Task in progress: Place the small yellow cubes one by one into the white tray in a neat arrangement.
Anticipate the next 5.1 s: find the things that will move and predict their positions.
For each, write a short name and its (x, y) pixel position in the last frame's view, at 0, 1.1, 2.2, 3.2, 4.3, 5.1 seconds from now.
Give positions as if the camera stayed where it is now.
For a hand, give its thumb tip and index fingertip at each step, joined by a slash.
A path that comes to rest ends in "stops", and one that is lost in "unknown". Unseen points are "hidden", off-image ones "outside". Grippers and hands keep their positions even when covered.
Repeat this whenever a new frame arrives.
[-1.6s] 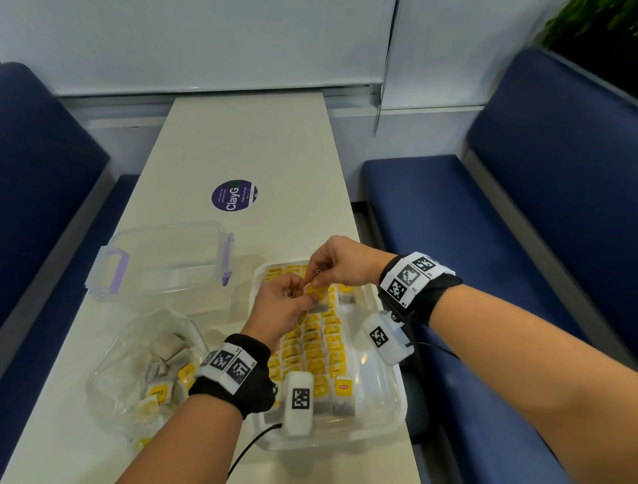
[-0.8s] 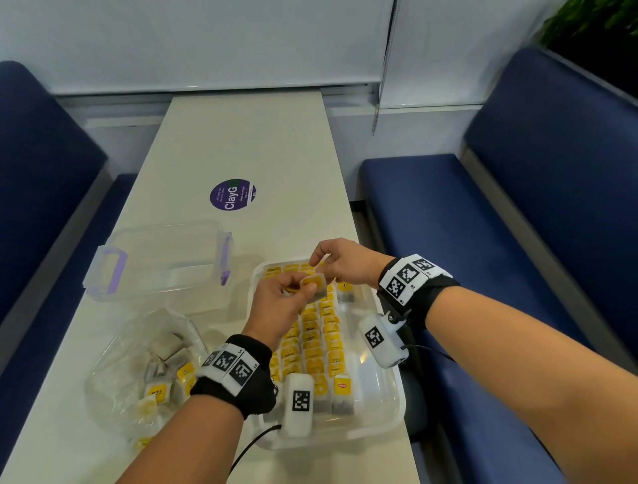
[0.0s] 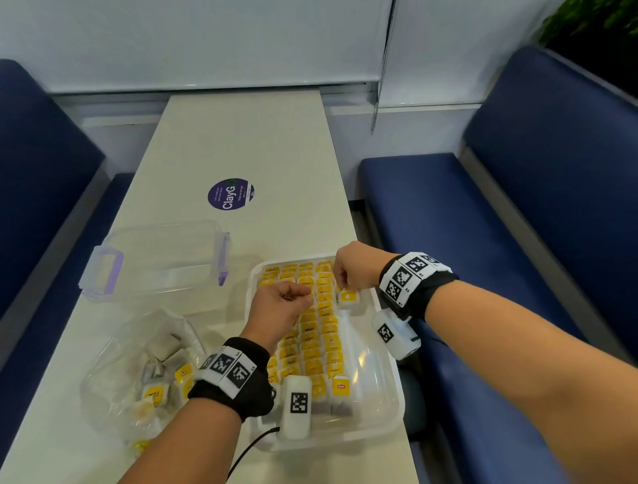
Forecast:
yellow-tagged tea bag cube: hidden hidden (302, 293) (319, 296) (315, 285) (316, 288)
left hand: (310, 296)/(309, 290) (292, 284)/(299, 285) (280, 271)/(281, 275) (319, 297)/(316, 295) (315, 288)/(316, 274) (329, 301)/(318, 302)
right hand: (352, 278)/(343, 289) (331, 274)/(331, 273) (307, 280)/(298, 281) (315, 268)/(303, 270) (314, 283)/(315, 288) (313, 277)/(301, 272)

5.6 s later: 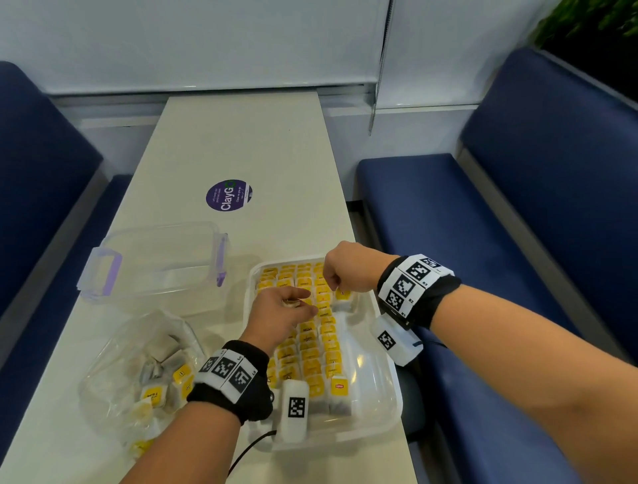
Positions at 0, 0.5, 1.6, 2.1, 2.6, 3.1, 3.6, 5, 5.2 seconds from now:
yellow-tagged tea bag cube: (332, 297) (345, 304) (345, 303) (345, 303) (345, 303) (345, 303) (345, 303) hidden hidden
yellow-tagged tea bag cube: hidden hidden (294, 294) (291, 292) (303, 277) (307, 284) (329, 298) (346, 312) (346, 312)
small handful of tea bags: hidden hidden (290, 326) (289, 322) hidden hidden hidden (284, 324) (279, 318)
left hand: (317, 305)/(311, 293) (295, 299)/(297, 296) (275, 266)/(309, 282) (268, 259)/(307, 280) (309, 281)/(308, 283) (313, 283)/(316, 299) (321, 293)/(318, 282) (281, 276)/(298, 289) (264, 271)/(287, 285)
right hand: (344, 278)/(335, 288) (346, 287)/(341, 293) (293, 293)/(286, 284) (295, 292)/(291, 280) (303, 277)/(301, 270) (307, 279)/(296, 268) (330, 287)/(320, 286) (324, 293)/(327, 287) (286, 318)/(288, 302)

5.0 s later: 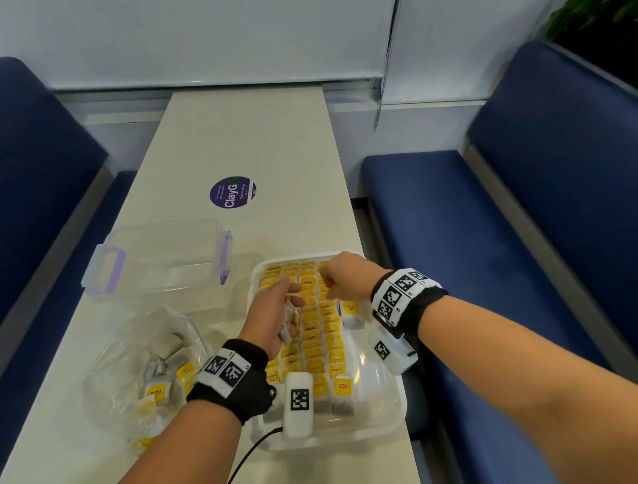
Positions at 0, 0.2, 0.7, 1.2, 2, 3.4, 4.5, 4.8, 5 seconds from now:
yellow-tagged tea bag cube: hidden (294, 302) (299, 298) (307, 282) (311, 293) (353, 323) stops
yellow-tagged tea bag cube: hidden hidden hidden hidden hidden hidden (282, 319) (285, 301) (289, 300)
left hand: (284, 274)/(302, 288) (268, 270)/(290, 284) (290, 267)/(305, 286) (306, 286)/(305, 282) (317, 294)/(315, 302) (295, 308)/(294, 300) (269, 266)/(292, 282) (281, 271)/(289, 280) (292, 296)/(299, 297)
right hand: (328, 292)/(330, 286) (290, 317)/(291, 301) (298, 290)/(294, 284) (311, 285)/(303, 265) (316, 280)/(304, 277) (351, 308)/(343, 312) (288, 346)/(289, 317) (289, 309)/(295, 303) (289, 317)/(291, 307)

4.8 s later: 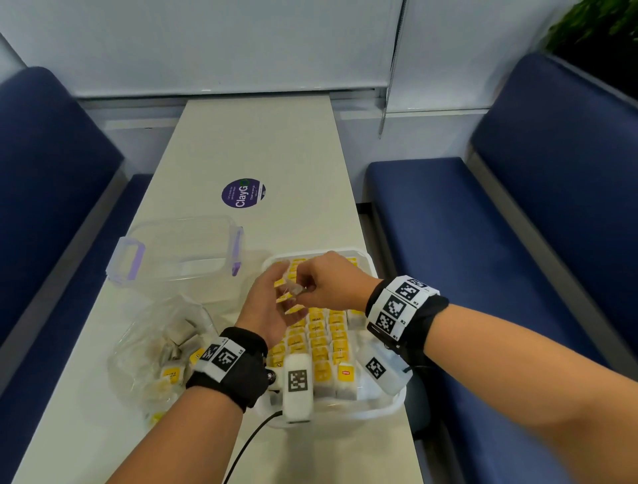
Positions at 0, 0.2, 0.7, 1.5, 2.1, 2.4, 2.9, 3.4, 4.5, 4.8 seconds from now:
yellow-tagged tea bag cube: (293, 288) (297, 288) (305, 286) (304, 296) (311, 277) (308, 283) (347, 306) (358, 321) (356, 317) (355, 316)
left hand: (290, 261)/(297, 271) (300, 285)/(306, 286) (307, 283)/(300, 258) (310, 292)/(303, 294) (314, 276)/(310, 276) (311, 273)/(309, 278) (315, 299)/(310, 292) (283, 303)/(275, 291) (138, 318)/(105, 303) (153, 376)/(128, 371)
right hand: (297, 296)/(302, 291) (297, 303)/(299, 295) (301, 282)/(304, 258) (317, 259)/(299, 261) (309, 277)/(303, 270) (302, 263)/(303, 263) (350, 285)/(343, 296) (357, 300)/(353, 307) (199, 338)/(192, 332) (196, 388)/(200, 367)

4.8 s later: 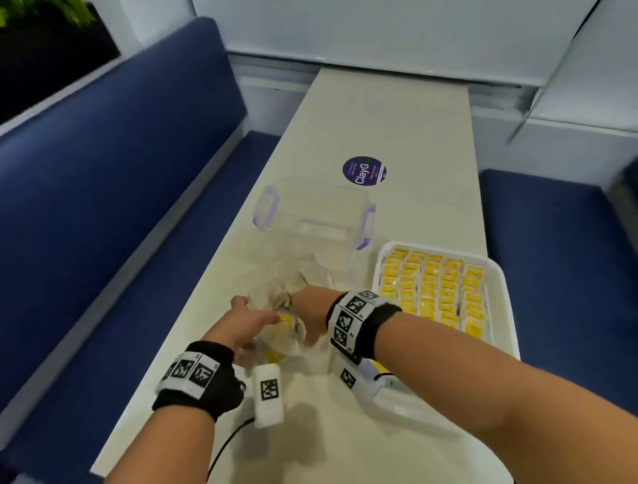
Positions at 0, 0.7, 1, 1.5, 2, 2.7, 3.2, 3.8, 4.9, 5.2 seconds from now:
yellow-tagged tea bag cube: hidden hidden hidden (289, 294) (310, 273) (418, 253) (471, 272) (489, 297) (502, 333) (493, 349)
handful of tea bags: hidden (289, 303) (289, 312) (288, 302) (322, 307) (393, 286) (426, 303) (433, 313) (427, 329) (424, 322)
clear plastic bag of tea bags: (287, 317) (291, 310) (292, 309) (289, 314) (298, 304) stops
left hand: (277, 318)/(252, 305) (266, 314)/(281, 295) (269, 316)/(280, 305) (251, 301)/(258, 289) (281, 252)/(279, 242) (391, 234)/(411, 253) (451, 290)/(435, 282) (461, 298)/(452, 296) (462, 325)/(453, 323) (449, 314)/(443, 312)
right hand: (307, 342)/(312, 324) (293, 314)/(285, 302) (299, 341)/(276, 294) (296, 315)/(288, 305) (307, 302)/(303, 293) (388, 246)/(391, 274) (454, 264)/(451, 254) (463, 287)/(453, 256) (488, 316)/(475, 321) (485, 335)/(475, 338)

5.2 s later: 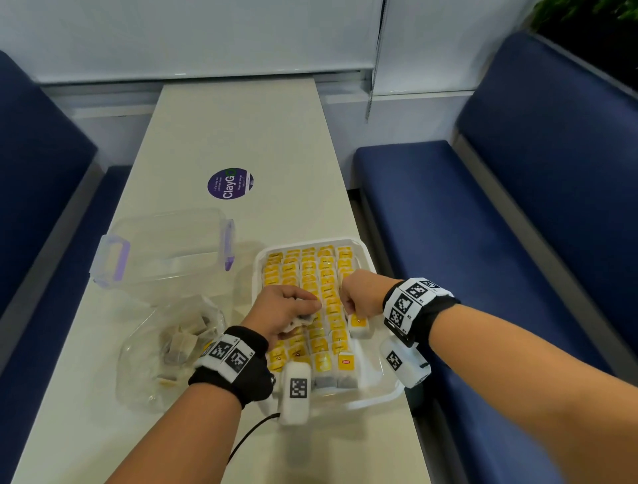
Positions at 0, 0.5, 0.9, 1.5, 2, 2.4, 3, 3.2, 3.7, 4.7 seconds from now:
yellow-tagged tea bag cube: hidden hidden hidden (316, 290) (321, 287) (317, 292) (321, 286) (324, 277) (319, 289) (335, 280)
handful of tea bags: (301, 320) (301, 322) (305, 320) (304, 306) (300, 308) (299, 306) (293, 304) (301, 303) (308, 315) (314, 316)
left hand: (320, 304)/(316, 303) (320, 306)/(317, 303) (321, 302)/(322, 296) (330, 296)/(315, 281) (316, 296)/(314, 281) (318, 280)/(309, 280) (302, 294)/(304, 279) (312, 291)/(308, 272) (326, 292)/(323, 292) (331, 304)/(323, 301)
right hand: (360, 308)/(354, 314) (358, 292)/(355, 300) (354, 296)/(351, 298) (321, 294)/(309, 280) (324, 284)/(310, 278) (318, 300)/(314, 286) (335, 276)/(323, 278) (336, 272)/(323, 271) (312, 283)/(324, 278) (337, 274)/(334, 271)

